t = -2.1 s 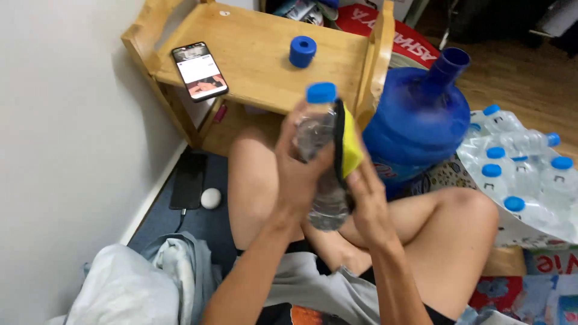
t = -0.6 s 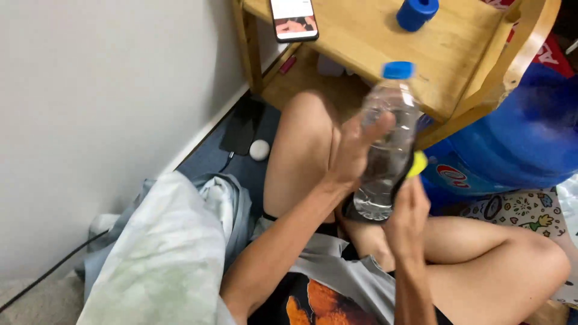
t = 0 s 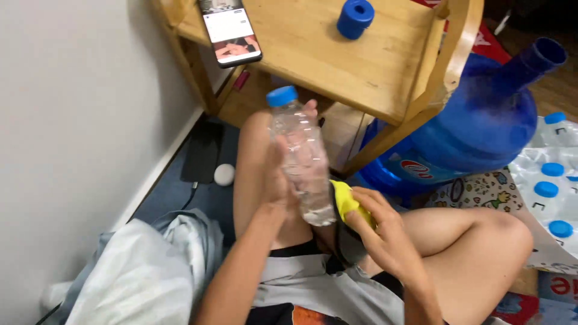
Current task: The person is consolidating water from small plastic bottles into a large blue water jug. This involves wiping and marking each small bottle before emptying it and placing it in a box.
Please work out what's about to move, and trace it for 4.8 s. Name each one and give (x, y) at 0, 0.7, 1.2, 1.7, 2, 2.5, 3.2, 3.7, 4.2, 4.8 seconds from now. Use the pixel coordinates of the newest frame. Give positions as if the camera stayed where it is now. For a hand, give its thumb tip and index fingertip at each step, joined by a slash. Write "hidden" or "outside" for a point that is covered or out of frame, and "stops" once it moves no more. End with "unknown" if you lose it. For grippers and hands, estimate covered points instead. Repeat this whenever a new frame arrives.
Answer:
small clear plastic water bottle: (303, 161) (289, 163) (294, 166) (321, 177) (342, 187) (336, 189) (340, 190) (341, 193) (339, 193) (337, 188)
small light blue bottle cap: (282, 96) (272, 103) (277, 104) (328, 119) (357, 133) (351, 136) (356, 137) (359, 138) (357, 141) (349, 133)
yellow and grey cloth: (349, 217) (349, 199) (350, 189) stops
white marker pen: hidden (322, 128) (321, 131) (374, 172) (384, 174) (374, 176) (381, 174) (362, 184) (363, 182) (375, 181)
black marker cap: hidden (325, 120) (318, 116) (375, 153) (379, 157) (368, 157) (378, 161) (360, 169) (361, 166) (372, 161)
left hand: (291, 131)/(312, 112) (259, 131)/(310, 132) (269, 136)/(308, 126) (312, 152)/(341, 145) (338, 161)/(366, 154) (333, 164)/(358, 166) (337, 164)/(367, 154) (339, 164)/(370, 155) (342, 170)/(367, 158) (338, 164)/(359, 157)
right hand: (348, 212)/(342, 194) (305, 130)/(319, 121) (316, 124)/(315, 114) (376, 168)/(369, 158) (382, 168)/(377, 154) (364, 168)/(372, 157) (378, 169)/(369, 158) (360, 175)/(352, 168) (357, 171)/(355, 157) (374, 173)/(364, 169)

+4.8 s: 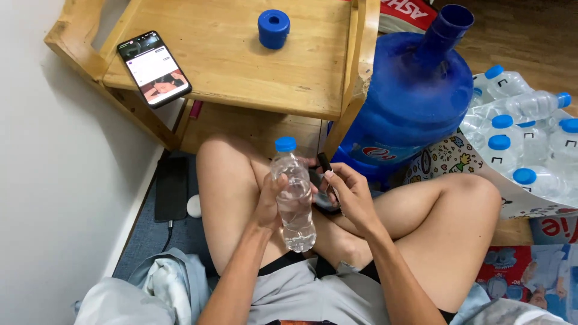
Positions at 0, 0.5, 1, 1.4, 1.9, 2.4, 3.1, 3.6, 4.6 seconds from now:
small clear plastic water bottle: (294, 197) (286, 50) (290, 31) (290, 31) (290, 31) (290, 31) (290, 31) (256, 36) (285, 29)
small light blue bottle cap: (285, 144) outside outside outside outside outside outside outside outside
white marker pen: (331, 180) (335, 150) (345, 144) (345, 172) (315, 156) (367, 146) (419, 124) (434, 127) (415, 126)
black marker cap: (324, 162) (338, 115) (339, 104) (333, 141) (275, 93) (236, 60) hidden hidden hidden
left hand: (284, 175)/(309, 162) (309, 36)/(292, 8) (303, 33)/outside (334, 152)/(349, 114) (265, 111)/(291, 125) (250, 59)/(234, 48) (257, 31)/outside (285, 35)/outside (323, 32)/outside
right hand: (328, 173)/(319, 171) (333, 137)/(326, 117) (343, 131)/(321, 131) (347, 159)/(328, 183) (315, 159)/(302, 172) (365, 139)/(381, 131) (401, 135)/(403, 98) (432, 124)/(423, 110) (409, 124)/(406, 110)

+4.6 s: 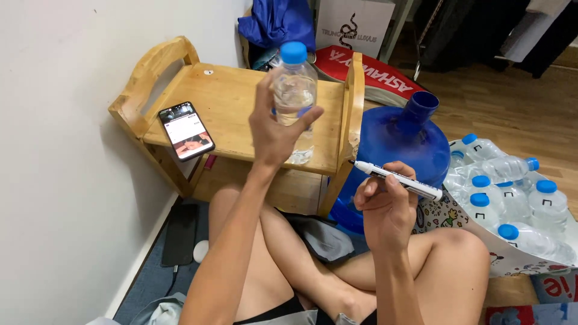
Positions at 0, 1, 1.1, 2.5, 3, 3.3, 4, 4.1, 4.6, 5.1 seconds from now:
small clear plastic water bottle: (294, 107) (310, 104) (310, 104) (311, 103) (329, 141) (335, 156) (305, 101) stops
small light blue bottle cap: (293, 52) (315, 51) (315, 51) (317, 52) (349, 91) (351, 105) (309, 55) stops
white marker pen: (397, 181) (348, 192) (346, 195) (259, 108) (266, 108) (269, 117) (283, 159) (288, 149) (343, 158) (449, 104)
black marker cap: hidden (280, 140) (280, 146) (263, 103) (270, 104) (265, 111) (244, 141) (241, 147) (291, 170) (248, 121)
left hand: (323, 110)/(276, 64) (270, 141)/(269, 133) (270, 150)/(270, 143) (262, 107)/(259, 99) (274, 108)/(264, 103) (276, 111)/(260, 106) (256, 149)/(242, 130) (255, 151)/(240, 142) (315, 174)/(298, 168) (232, 110)/(259, 138)
right hand: (392, 178)/(389, 168) (344, 196)/(340, 181) (339, 199)/(334, 183) (272, 119)/(341, 76) (287, 163)/(318, 134) (299, 175)/(326, 145) (271, 121)/(307, 85) (273, 132)/(335, 74) (322, 150)/(317, 154) (434, 85)/(421, 91)

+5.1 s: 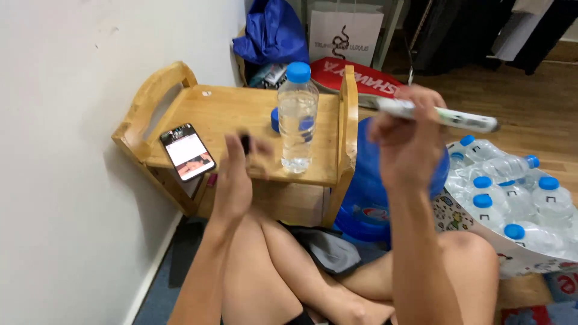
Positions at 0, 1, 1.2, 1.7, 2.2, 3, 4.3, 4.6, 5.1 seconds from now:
white marker pen: (436, 116) (369, 109) (373, 110) (371, 117) (372, 113) (371, 111) (369, 114) (368, 114) (387, 153)
black marker cap: (245, 144) (258, 96) (262, 99) (272, 104) (273, 105) (275, 107) (276, 108) (274, 108) (290, 162)
left hand: (228, 134)/(256, 159) (296, 107)/(275, 103) (317, 114)/(276, 103) (316, 114)/(280, 87) (315, 118)/(281, 88) (316, 117)/(283, 89) (313, 119)/(283, 89) (315, 119)/(283, 88) (258, 160)/(294, 177)
right hand: (420, 98)/(408, 104) (338, 92)/(337, 94) (338, 90)/(341, 96) (332, 89)/(339, 103) (336, 86)/(340, 100) (333, 84)/(335, 101) (334, 86)/(336, 103) (333, 86)/(335, 104) (354, 139)/(360, 140)

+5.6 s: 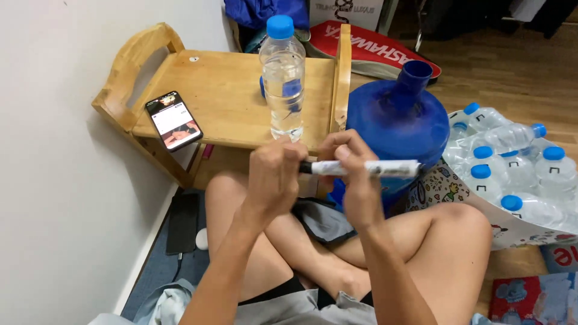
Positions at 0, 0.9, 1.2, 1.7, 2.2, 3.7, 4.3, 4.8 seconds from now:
small clear plastic water bottle: (284, 83) (282, 81) (292, 105) (357, 201) (416, 202) (475, 110) (485, 95) (492, 89)
small light blue bottle cap: (280, 26) (278, 26) (294, 52) (369, 144) (470, 139) (358, 178) (387, 162) (397, 124)
white marker pen: (363, 168) (229, 120) (242, 104) stops
black marker cap: (305, 167) (221, 134) (247, 121) stops
left hand: (294, 145)/(300, 165) (223, 128)/(217, 143) (254, 116)/(237, 118) (356, 144)/(386, 121) (438, 155)/(458, 153) (347, 176)/(368, 181) (375, 172)/(377, 166) (396, 129)/(389, 128)
right hand: (340, 150)/(320, 149) (250, 112)/(320, 59) (258, 127)/(296, 92) (338, 243)/(324, 195) (399, 236)/(377, 216) (456, 131)/(483, 110) (471, 123)/(501, 92) (477, 118)/(504, 76)

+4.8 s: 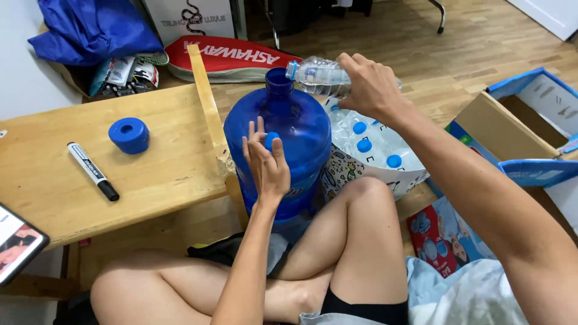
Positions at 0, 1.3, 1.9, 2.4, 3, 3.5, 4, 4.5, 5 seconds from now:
small clear plastic water bottle: (338, 79) (339, 75) (341, 72) (342, 72) (343, 70) (343, 69) (343, 67) (343, 64) (348, 61)
right hand: (338, 105)/(342, 64) (340, 101)/(340, 60) (344, 100)/(343, 59) (344, 99)/(341, 57) (344, 97)/(342, 58) (344, 96)/(341, 54) (346, 91)/(340, 53) (347, 88)/(338, 49) (352, 85)/(341, 48)

